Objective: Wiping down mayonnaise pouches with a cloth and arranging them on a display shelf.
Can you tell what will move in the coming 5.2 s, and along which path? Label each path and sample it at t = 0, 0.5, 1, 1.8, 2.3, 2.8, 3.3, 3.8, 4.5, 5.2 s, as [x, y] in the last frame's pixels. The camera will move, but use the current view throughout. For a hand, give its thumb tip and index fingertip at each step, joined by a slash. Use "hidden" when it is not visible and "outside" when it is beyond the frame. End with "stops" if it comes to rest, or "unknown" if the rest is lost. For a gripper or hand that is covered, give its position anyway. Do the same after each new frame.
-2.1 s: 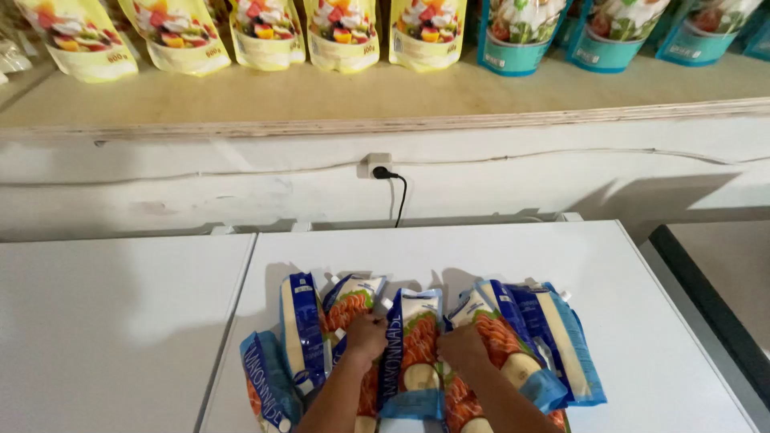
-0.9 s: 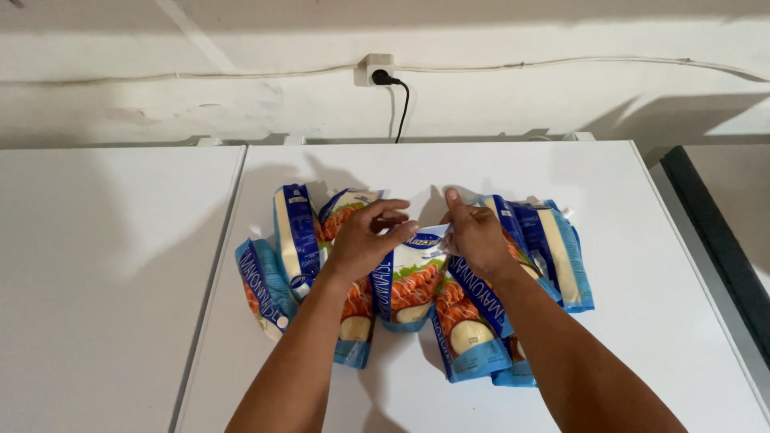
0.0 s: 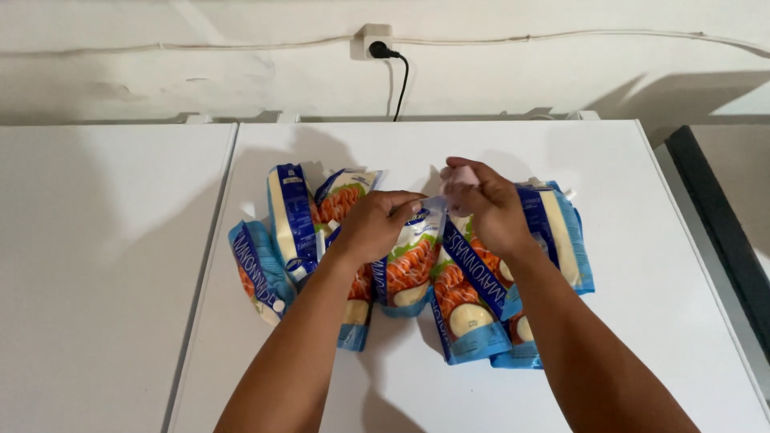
pink cloth: [462, 179] [448, 189] [445, 196] [452, 190] [439, 194] [455, 224] [469, 231] [518, 115] hidden hidden
blue mayonnaise pouch: [409, 259] [409, 263] [412, 263] [410, 267] [410, 258] [411, 263] [412, 267] [427, 174] hidden hidden
left hand: [416, 207]/[421, 203] [421, 206]/[423, 203] [423, 207]/[428, 201] [425, 203]/[430, 196] [423, 199]/[425, 196] [421, 211]/[422, 207] [378, 231]/[381, 229] [374, 122]/[380, 123] unknown
right hand: [459, 185]/[450, 171] [440, 194]/[433, 197] [434, 202]/[431, 198] [442, 197]/[438, 197] [437, 199]/[436, 190] [452, 215]/[448, 229] [445, 229]/[441, 236] [482, 113]/[477, 117] unknown

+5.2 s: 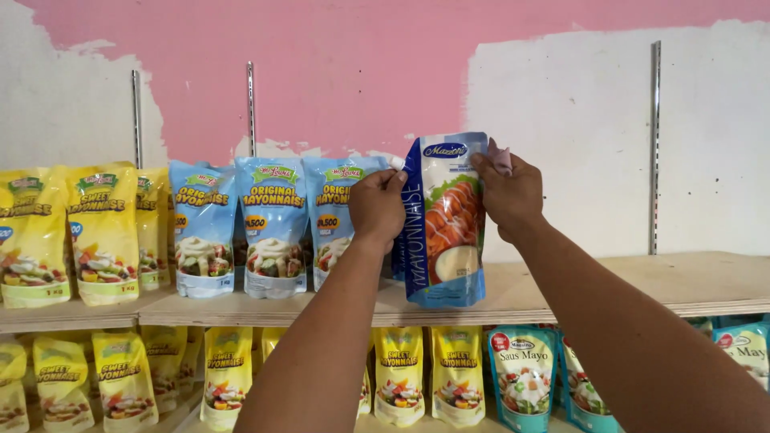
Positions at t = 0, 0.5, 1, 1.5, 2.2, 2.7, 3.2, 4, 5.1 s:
pink cloth: [500, 159] [474, 243] [455, 259] [457, 258] [460, 322] outside outside outside outside
blue mayonnaise pouch: [445, 221] [427, 225] [424, 224] [426, 224] [423, 224] [423, 224] hidden hidden hidden
left hand: [406, 175]/[405, 179] [425, 251]/[404, 229] [424, 285]/[407, 246] [424, 285]/[403, 246] [430, 335]/[409, 301] outside outside outside outside
right hand: [475, 157]/[472, 158] [449, 256]/[460, 258] [441, 282]/[449, 267] [443, 278]/[449, 264] [466, 328]/[461, 300] outside outside outside outside

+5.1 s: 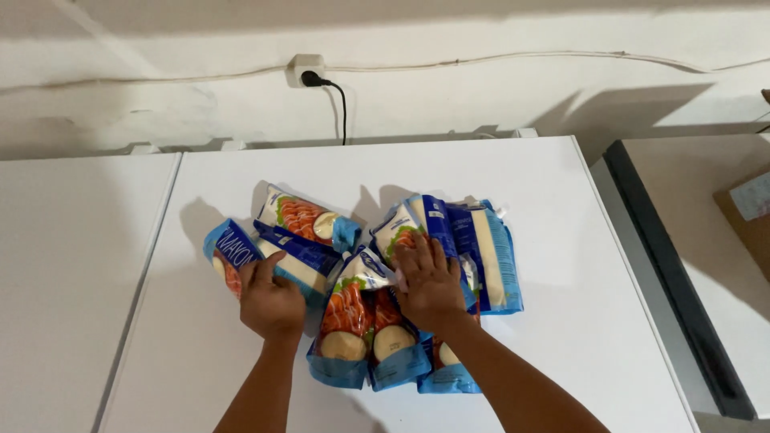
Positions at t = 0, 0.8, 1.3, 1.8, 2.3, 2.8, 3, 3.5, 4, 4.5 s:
pink cloth: [399, 279] [457, 248] [412, 285] [387, 316] [450, 239] [440, 329] [448, 303] [451, 257] [416, 321] hidden
blue mayonnaise pouch: [238, 256] [429, 293] [412, 290] [423, 284] [412, 283] [420, 264] [418, 261] [436, 276] [431, 267] [471, 272]
left hand: [277, 278]/[280, 256] [411, 275]/[393, 257] [366, 271]/[371, 276] [372, 272]/[376, 275] [372, 260]/[372, 261] [372, 268]/[377, 275] [379, 257]/[387, 253] [403, 243]/[421, 258] [400, 257]/[419, 272] [435, 249]/[423, 262]
right hand: [399, 281]/[402, 245] [456, 247]/[463, 221] [402, 328]/[390, 297] [389, 336]/[370, 316] [423, 276]/[417, 244] [428, 327]/[435, 302] [432, 295]/[431, 272] [468, 206]/[462, 222] [417, 295]/[415, 275] [474, 236]/[450, 237]

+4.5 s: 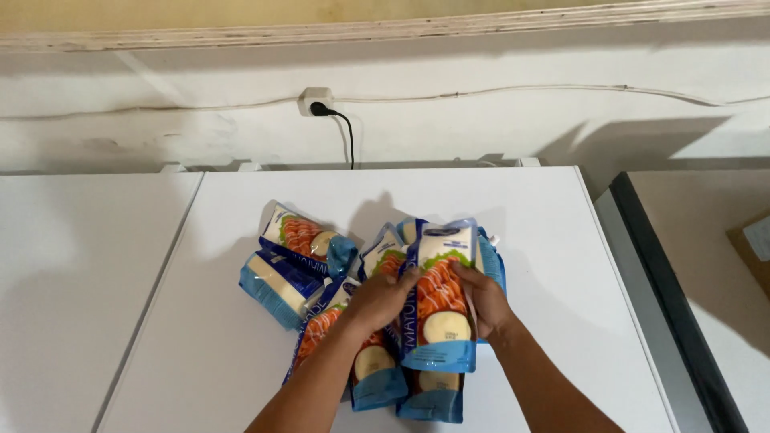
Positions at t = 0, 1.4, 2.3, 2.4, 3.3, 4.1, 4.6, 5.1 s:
blue mayonnaise pouch: [439, 296] [411, 237] outside outside hidden hidden hidden hidden
left hand: [415, 272]/[407, 284] [355, 203]/[380, 205] outside unknown
right hand: [454, 262]/[433, 262] [445, 216]/[435, 233] outside unknown

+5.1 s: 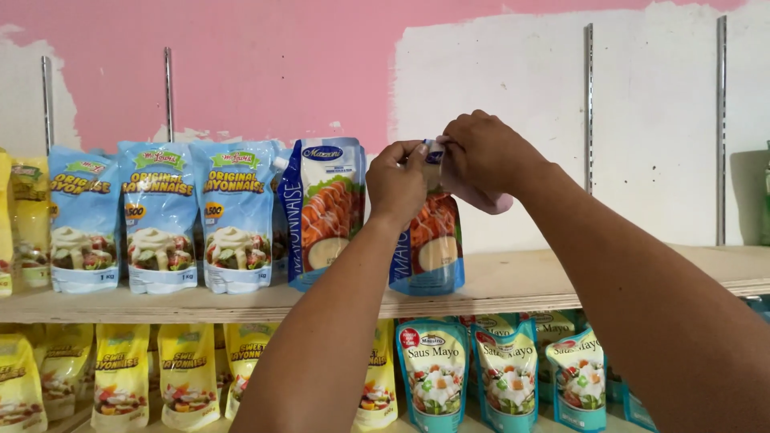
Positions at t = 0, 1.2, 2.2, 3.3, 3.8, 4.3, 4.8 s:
pink cloth: [472, 189] [466, 167] [399, 311] [407, 308] [410, 307] [419, 308] [424, 306]
blue mayonnaise pouch: [427, 226] [434, 235] [414, 211] [405, 208] stops
left hand: [424, 148]/[426, 152] [467, 148]/[453, 126] [392, 288]/[384, 288] [408, 290]/[393, 287] [409, 283]/[398, 291] stops
right hand: [454, 145]/[453, 145] [463, 118]/[473, 127] [397, 266]/[458, 203] [412, 271]/[418, 252] [400, 245]/[435, 225] [419, 177]/[412, 163] [402, 160]/[402, 148]

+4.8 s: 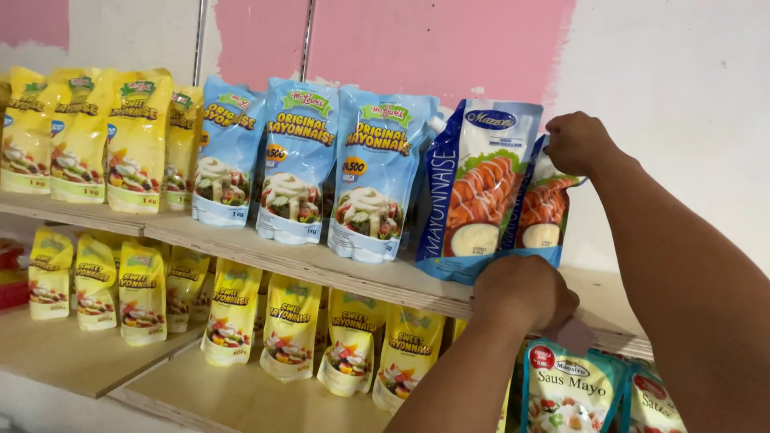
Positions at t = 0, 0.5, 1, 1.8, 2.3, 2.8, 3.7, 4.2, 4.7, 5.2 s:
pink cloth: [574, 334] [566, 334] [564, 335] [559, 331] [561, 331] [561, 331] [561, 332] [561, 331] [553, 332] [551, 332]
right hand: [548, 148]/[550, 134] [569, 192]/[566, 187] [567, 192]/[563, 191] [571, 180]/[568, 184] [576, 183]/[568, 179] [565, 162]/[566, 176] [585, 143]/[563, 153] [558, 192]/[551, 195] [543, 234]/[537, 234] [533, 230]/[528, 232]

